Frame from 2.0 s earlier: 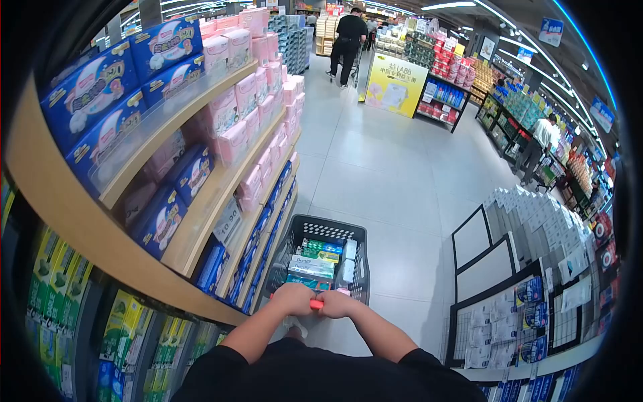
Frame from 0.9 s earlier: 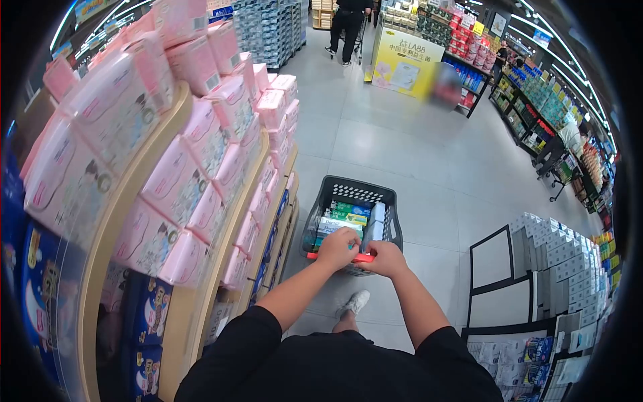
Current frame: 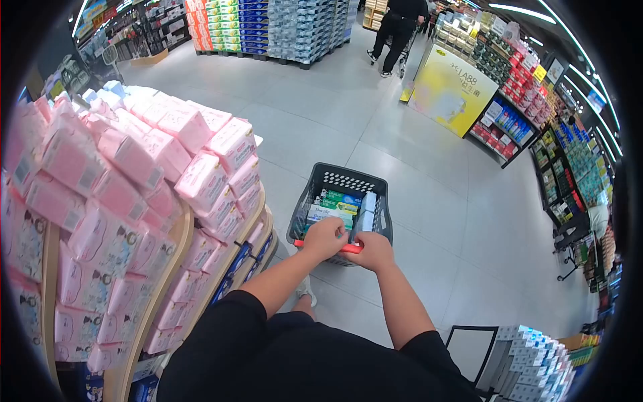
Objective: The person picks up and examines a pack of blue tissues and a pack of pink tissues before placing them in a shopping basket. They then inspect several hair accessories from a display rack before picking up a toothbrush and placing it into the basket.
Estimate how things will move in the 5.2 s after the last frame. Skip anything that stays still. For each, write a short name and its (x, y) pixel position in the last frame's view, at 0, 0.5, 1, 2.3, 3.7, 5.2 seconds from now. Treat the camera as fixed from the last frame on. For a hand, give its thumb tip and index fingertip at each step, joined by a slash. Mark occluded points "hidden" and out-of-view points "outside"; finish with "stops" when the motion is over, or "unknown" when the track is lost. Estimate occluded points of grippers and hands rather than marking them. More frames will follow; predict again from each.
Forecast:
black shopping basket with red handle: (342, 211) (336, 147) (318, 112) (222, 91) (186, 98) (193, 115)
light blue tissue pack: (366, 222) (366, 222) (366, 222) (366, 222) hidden (234, 147)
left hand: (345, 236)/(340, 233) (377, 180)/(366, 181) (359, 135)/(353, 134) (249, 91)/(245, 90) (168, 111)/(168, 116) (163, 122)/(159, 126)
right hand: (343, 255)/(359, 247) (373, 184)/(380, 176) (357, 130)/(358, 120) (249, 89)/(248, 84) (173, 114)/(169, 119) (241, 142)/(233, 147)

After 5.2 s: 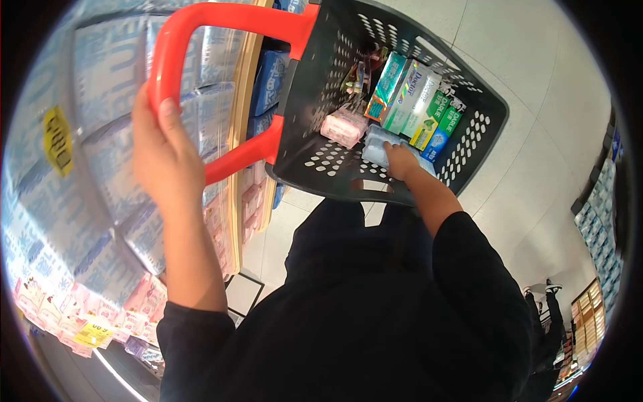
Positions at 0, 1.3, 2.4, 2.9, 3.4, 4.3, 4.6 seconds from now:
light blue tissue pack: (384, 148) (427, 315) (404, 351) (362, 316) (62, 211) (76, 192) (65, 196)
left hand: (167, 101)/(155, 84) outside/(346, 328) outside outside (65, 344)/(50, 332) (70, 298)/(53, 297) (101, 384)/(70, 382)
right hand: (390, 171)/(386, 144) outside/(502, 387) outside (362, 391)/(383, 359) (394, 365)/(386, 346) (419, 356)/(407, 342) (445, 313)/(436, 296)

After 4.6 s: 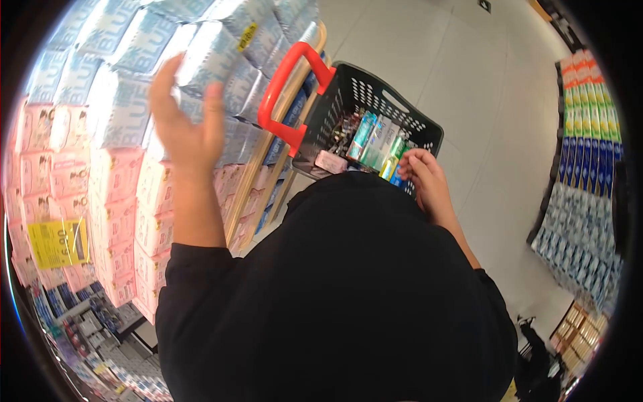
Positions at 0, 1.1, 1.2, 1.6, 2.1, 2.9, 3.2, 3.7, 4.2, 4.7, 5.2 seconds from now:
light blue tissue pack: hidden (379, 185) (380, 186) (378, 166) (380, 152) (404, 167) (406, 188) (398, 172) (390, 164) (378, 160) (165, 22)
left hand: (220, 82)/(185, 59) (348, 175)/(347, 171) (348, 175)/(347, 171) (362, 189)/(366, 156) (362, 163)/(368, 131) (381, 198)/(391, 140) (374, 187)/(384, 194) (373, 186)/(383, 132) (373, 137)/(386, 144) (363, 182)/(378, 129) (144, 25)/(126, 21)
right hand: (412, 158)/(404, 156) (377, 197)/(384, 181) (378, 197)/(384, 181) (382, 159)/(390, 145) (420, 189)/(433, 132) (413, 205)/(429, 158) (422, 197)/(452, 206) (409, 194)/(444, 156) (423, 150)/(400, 154) (390, 192)/(409, 128) (398, 175)/(401, 149)

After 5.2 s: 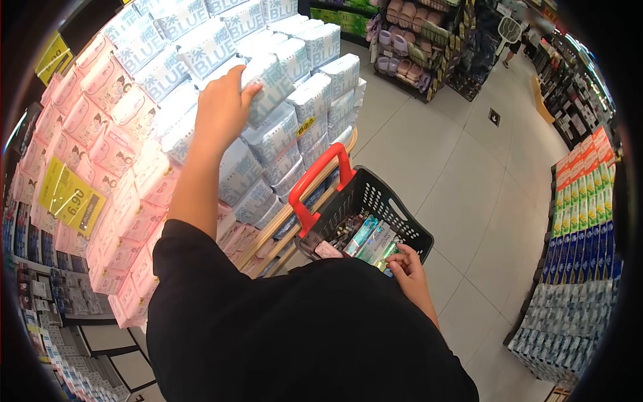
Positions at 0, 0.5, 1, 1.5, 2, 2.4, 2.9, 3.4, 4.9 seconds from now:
light blue tissue pack: (261, 86) (247, 88) (245, 88) (242, 93) stops
pink tissue pack: (328, 250) (328, 250) (328, 250) (328, 250) (328, 250) (334, 251) (332, 256) (335, 256) (329, 298)
left hand: (257, 84)/(242, 68) (246, 85)/(234, 75) (253, 97)/(235, 67) (365, 239)/(370, 223) (334, 261)/(332, 255) (337, 261)/(337, 251) (340, 263)/(331, 243) (340, 260)/(332, 240) (278, 344)/(276, 282)
right hand: (391, 265)/(397, 245) (390, 266)/(390, 256) (390, 263)/(390, 254) (387, 262)/(387, 254) (376, 290)/(381, 291) (360, 295)/(368, 282) (365, 298)/(365, 289) (367, 292)/(376, 283) (309, 352)/(344, 299)

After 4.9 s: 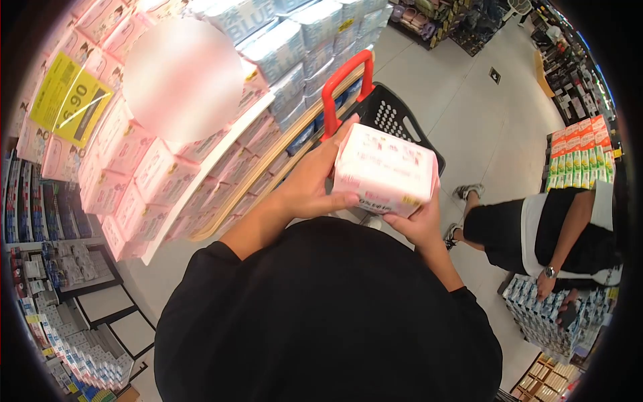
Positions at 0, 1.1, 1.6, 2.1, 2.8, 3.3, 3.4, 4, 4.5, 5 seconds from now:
black shopping basket with red handle: (387, 123) (387, 123) (387, 123) (387, 123) (384, 144) (397, 149) (405, 152) (432, 163) (441, 158) (447, 146)
pink tissue pack: (386, 171) (225, 204) (123, 204) (120, 204) (124, 142) stops
left hand: (359, 200)/(354, 124) (188, 247)/(150, 203) (112, 231)/(88, 221) (117, 227)/(83, 229) (255, 232)/(254, 218) (273, 213)/(281, 204) (280, 206)/(288, 197) (418, 127)/(423, 115) (440, 94)/(440, 77) (466, 90)/(475, 92)
right hand: (386, 218)/(415, 155) (229, 235)/(211, 177) (224, 233)/(204, 200) (250, 230)/(234, 195) (331, 75)/(340, 81) (369, 80)/(370, 86) (375, 81)/(375, 88) (398, 102)/(401, 108) (407, 94)/(403, 99) (438, 69)/(434, 79)

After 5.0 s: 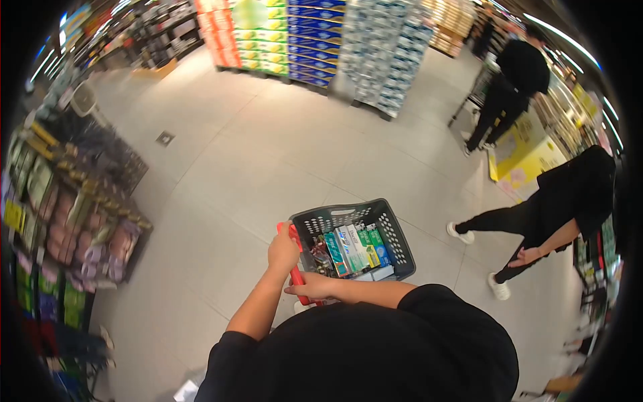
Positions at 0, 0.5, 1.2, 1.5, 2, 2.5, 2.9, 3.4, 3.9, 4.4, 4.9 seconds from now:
black shopping basket with red handle: (350, 246) (359, 204) (410, 165) (430, 169) (476, 242) (502, 298) (516, 339) (518, 399) outside hidden hidden
left hand: (292, 239)/(287, 223) (277, 157)/(284, 159) (368, 147)/(382, 141) (397, 172)/(417, 174) (447, 233)/(468, 234) (470, 278)/(475, 279) (489, 329)/(487, 330) (494, 386)/(492, 386) outside outside outside
right hand: (285, 291)/(292, 288) (240, 191)/(258, 200) (329, 158)/(330, 170) (376, 179)/(378, 188) (439, 231)/(439, 243) (469, 285)/(462, 296) (472, 340)/(461, 351) (483, 392)/(472, 401) outside outside outside

